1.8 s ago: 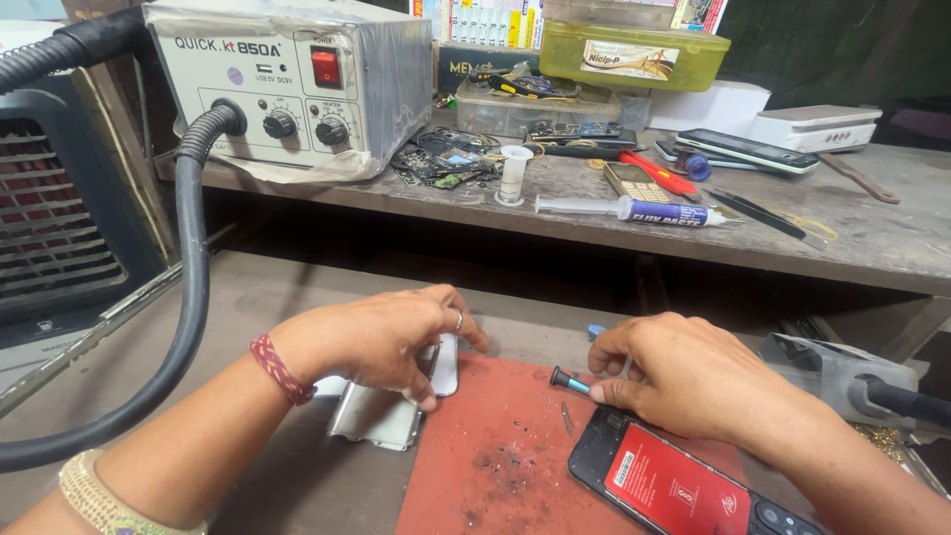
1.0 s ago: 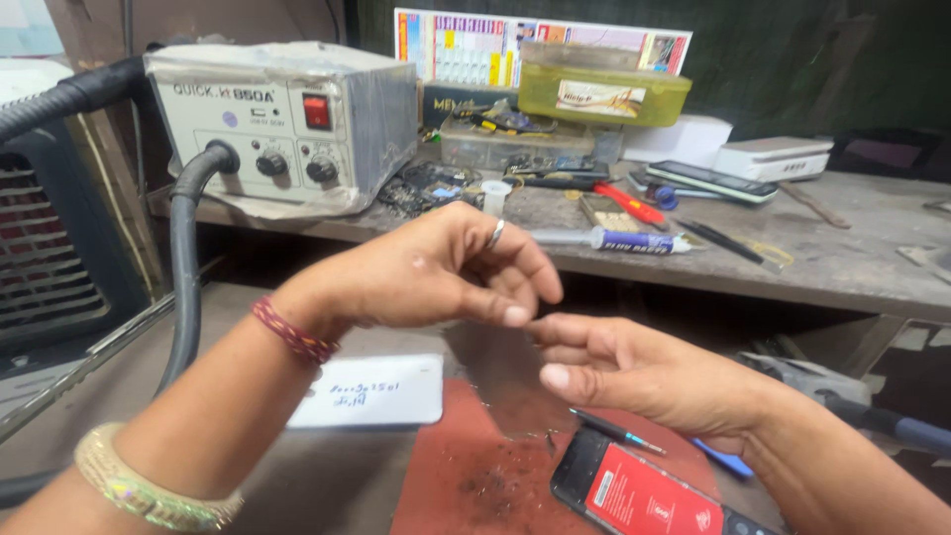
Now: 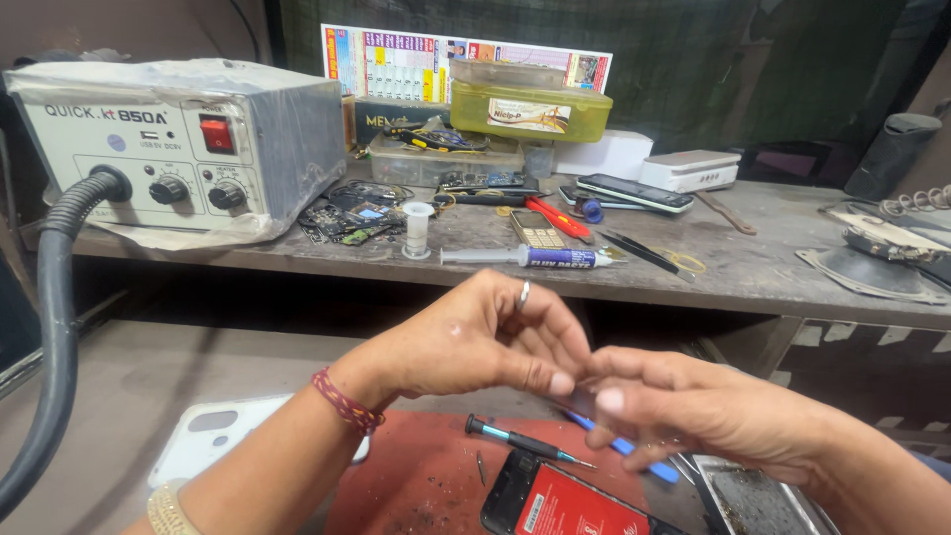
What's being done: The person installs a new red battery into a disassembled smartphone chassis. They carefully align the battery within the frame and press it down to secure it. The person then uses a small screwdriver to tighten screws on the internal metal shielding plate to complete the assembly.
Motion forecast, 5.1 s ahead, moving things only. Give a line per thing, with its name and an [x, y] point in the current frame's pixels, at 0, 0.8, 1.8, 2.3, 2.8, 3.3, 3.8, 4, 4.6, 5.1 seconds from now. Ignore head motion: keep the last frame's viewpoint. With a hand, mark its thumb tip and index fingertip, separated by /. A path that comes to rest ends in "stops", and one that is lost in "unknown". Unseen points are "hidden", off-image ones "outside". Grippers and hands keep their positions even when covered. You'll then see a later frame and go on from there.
silver metal shielding plate: [602, 409] [607, 422] [581, 520] outside stops
small teal and black screwdriver: [528, 443] hidden hidden hidden hidden [538, 449] [543, 450] [541, 451] [538, 413] [575, 422]
left hand: [567, 391]/[582, 368] [567, 482]/[607, 367] outside/[605, 478] outside/[592, 480] outside/[585, 488] [520, 441]/[552, 417] [505, 438]/[524, 426] [491, 442]/[517, 431] [513, 411]/[531, 386] [514, 494]/[529, 468]
right hand: [608, 396]/[576, 392] [609, 480]/[600, 330] [615, 458]/[595, 415] [601, 482]/[592, 458] [598, 514]/[599, 482] [598, 487]/[605, 471] [571, 471]/[568, 444] [566, 468]/[552, 440] [550, 441]/[547, 417] [573, 434]/[575, 433]

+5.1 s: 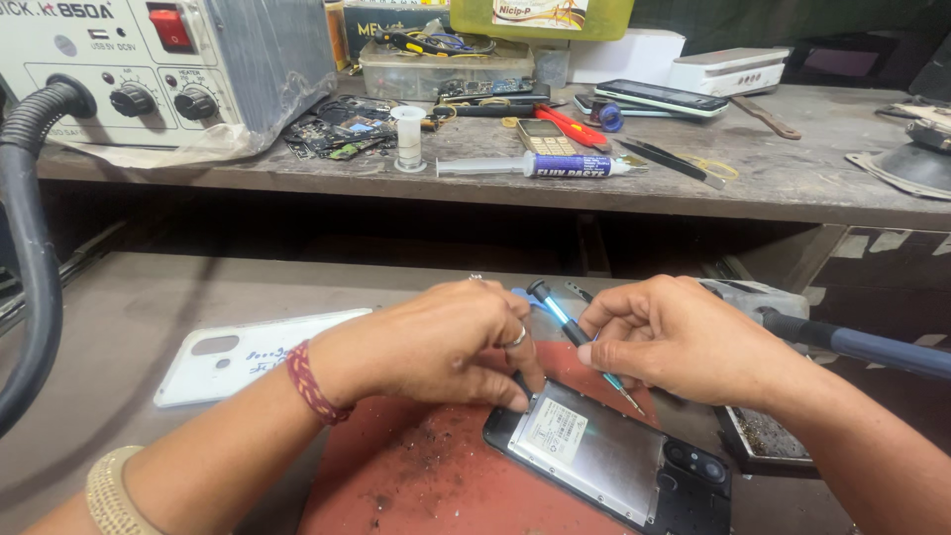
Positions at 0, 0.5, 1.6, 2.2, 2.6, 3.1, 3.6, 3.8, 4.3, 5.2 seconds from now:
small teal and black screwdriver: [582, 342] [578, 340] [574, 339] [573, 338] [579, 338] [595, 337] [603, 335] [600, 338] [601, 338] [603, 326]
left hand: [517, 414]/[533, 389] [524, 445]/[561, 398] [527, 455]/[560, 400] [525, 469]/[569, 415] [533, 477]/[582, 401] [537, 496]/[596, 406] [539, 490]/[591, 409] [543, 491]/[601, 404] [577, 491]/[599, 410] [578, 491]/[611, 419]
right hand: [581, 354]/[584, 355] [579, 352]/[571, 353] [561, 348]/[565, 351] [568, 349]/[567, 347] [576, 347]/[579, 350] [593, 346]/[579, 338] [603, 349]/[592, 349] [594, 351]/[585, 343] [596, 351]/[588, 347] [598, 337]/[595, 334]

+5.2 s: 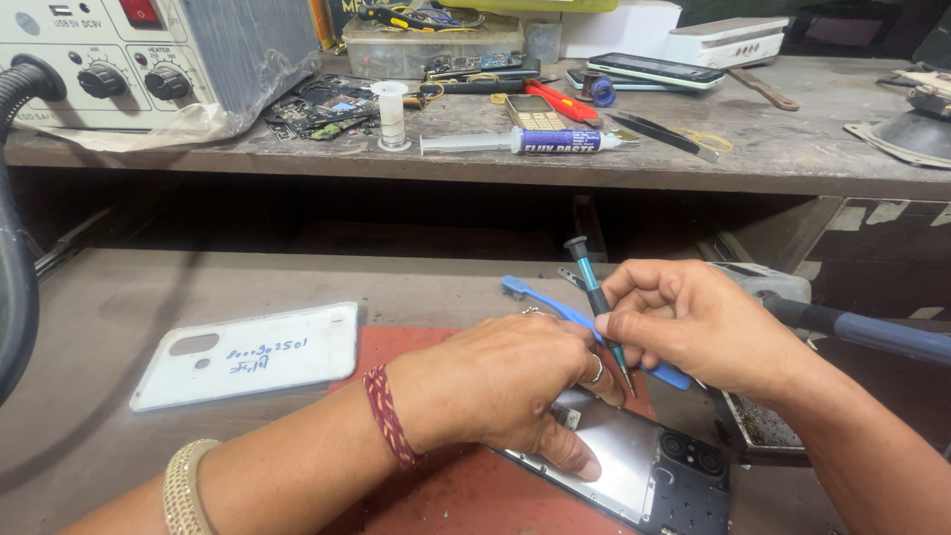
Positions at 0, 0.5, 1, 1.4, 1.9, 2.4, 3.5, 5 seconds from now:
small teal and black screwdriver: [602, 312] [600, 314] [603, 317] [609, 313] [613, 321] [628, 356] [618, 367] [619, 360]
left hand: [578, 481]/[611, 407] [578, 491]/[613, 409] [584, 488]/[612, 409] [589, 491]/[619, 403] [581, 492]/[612, 411] [578, 486]/[604, 402] [577, 488]/[585, 411] [548, 485]/[587, 407]
right hand: [598, 324]/[594, 321] [596, 325]/[591, 323] [601, 331]/[593, 326] [608, 327]/[600, 321] [614, 335]/[614, 332] [618, 366]/[602, 368] [626, 454]/[603, 383] [607, 381]/[603, 380]

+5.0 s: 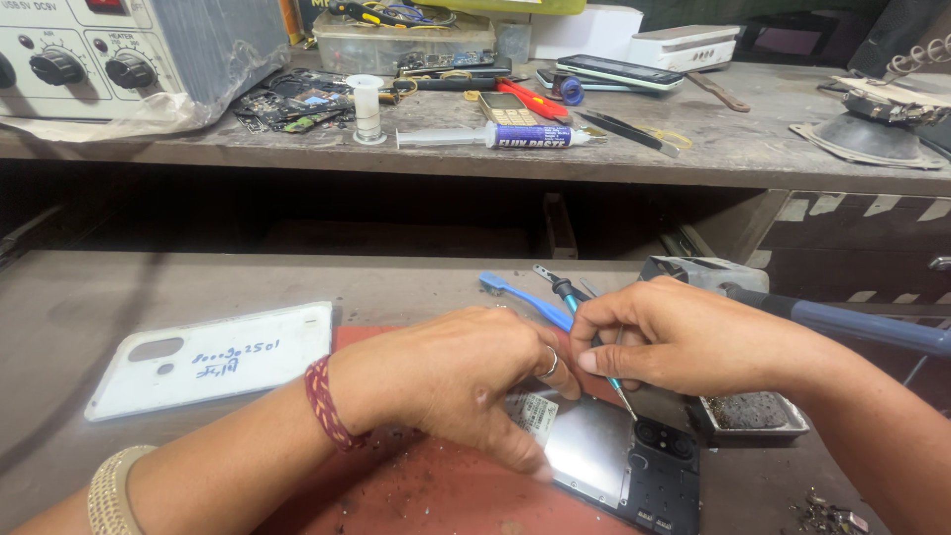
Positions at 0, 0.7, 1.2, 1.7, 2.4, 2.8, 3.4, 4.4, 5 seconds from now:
small teal and black screwdriver: [596, 348] [605, 348] [616, 356] [618, 352] [615, 335] [598, 308] [519, 299] [522, 305] [527, 307]
left hand: [530, 472]/[566, 394] [542, 475]/[582, 403] [540, 476]/[582, 401] [540, 475]/[587, 401] [548, 469]/[590, 394] [515, 388]/[524, 353] [423, 373]/[438, 369] [457, 388]/[465, 383] [499, 403]/[500, 389]
right hand: [585, 368]/[581, 369] [590, 387]/[611, 382] [609, 441]/[603, 379] [612, 443]/[601, 359] [618, 441]/[598, 349] [601, 345]/[615, 338] [524, 313]/[488, 282] [530, 317]/[502, 253] [531, 321]/[503, 251]

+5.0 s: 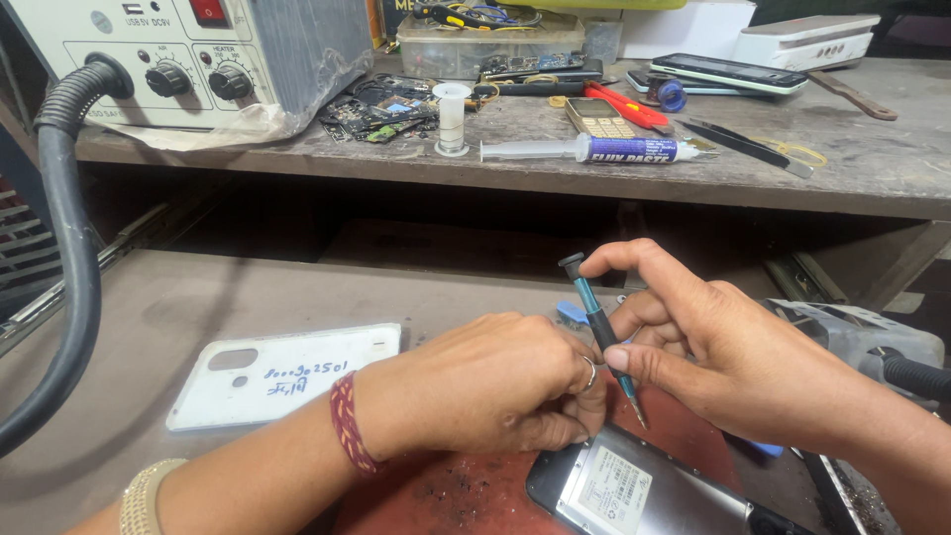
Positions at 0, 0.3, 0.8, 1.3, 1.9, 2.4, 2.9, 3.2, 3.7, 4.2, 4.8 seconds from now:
small teal and black screwdriver: [606, 337] [605, 337] [608, 335] [607, 338] [609, 337] [607, 341] [602, 340] [601, 343] [599, 343] [598, 341] [575, 345]
left hand: [572, 445]/[574, 429] [573, 442]/[572, 434] [568, 442]/[575, 442] [571, 438]/[572, 441] [563, 440]/[574, 441] [557, 439]/[578, 436] [559, 435]/[574, 434] [562, 435]/[571, 432] [554, 437]/[570, 437] [536, 410]/[551, 412] [444, 435]/[463, 429]
right hand: [611, 354]/[583, 273] [616, 356]/[587, 273] [613, 356]/[590, 274] [612, 360]/[584, 272] [612, 357]/[584, 271] [613, 359]/[584, 276] [605, 361]/[579, 276] [601, 360]/[576, 274] [600, 364]/[574, 277] [599, 361]/[575, 279] [578, 368]/[554, 281]

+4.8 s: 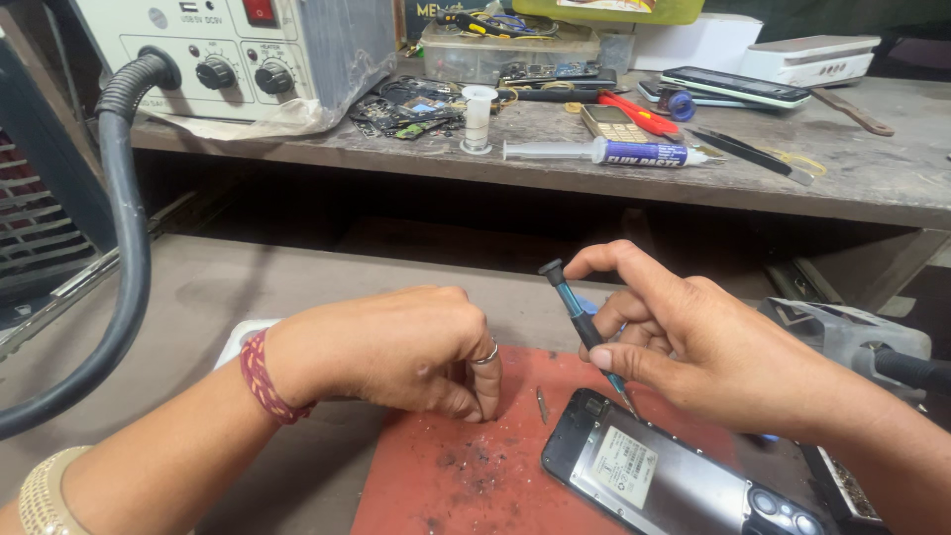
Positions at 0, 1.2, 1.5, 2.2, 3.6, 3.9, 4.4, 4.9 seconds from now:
left hand: [463, 417]/[481, 412] [489, 440]/[498, 443] [530, 441]/[532, 441] [549, 450]/[558, 452] [550, 455]/[562, 455] [551, 454]/[564, 458] [546, 455]/[562, 462] [544, 447]/[565, 458]
right hand: [593, 358]/[571, 275] [576, 360]/[550, 275] [585, 364]/[556, 276] [588, 361]/[556, 274] [591, 360]/[564, 279] stops

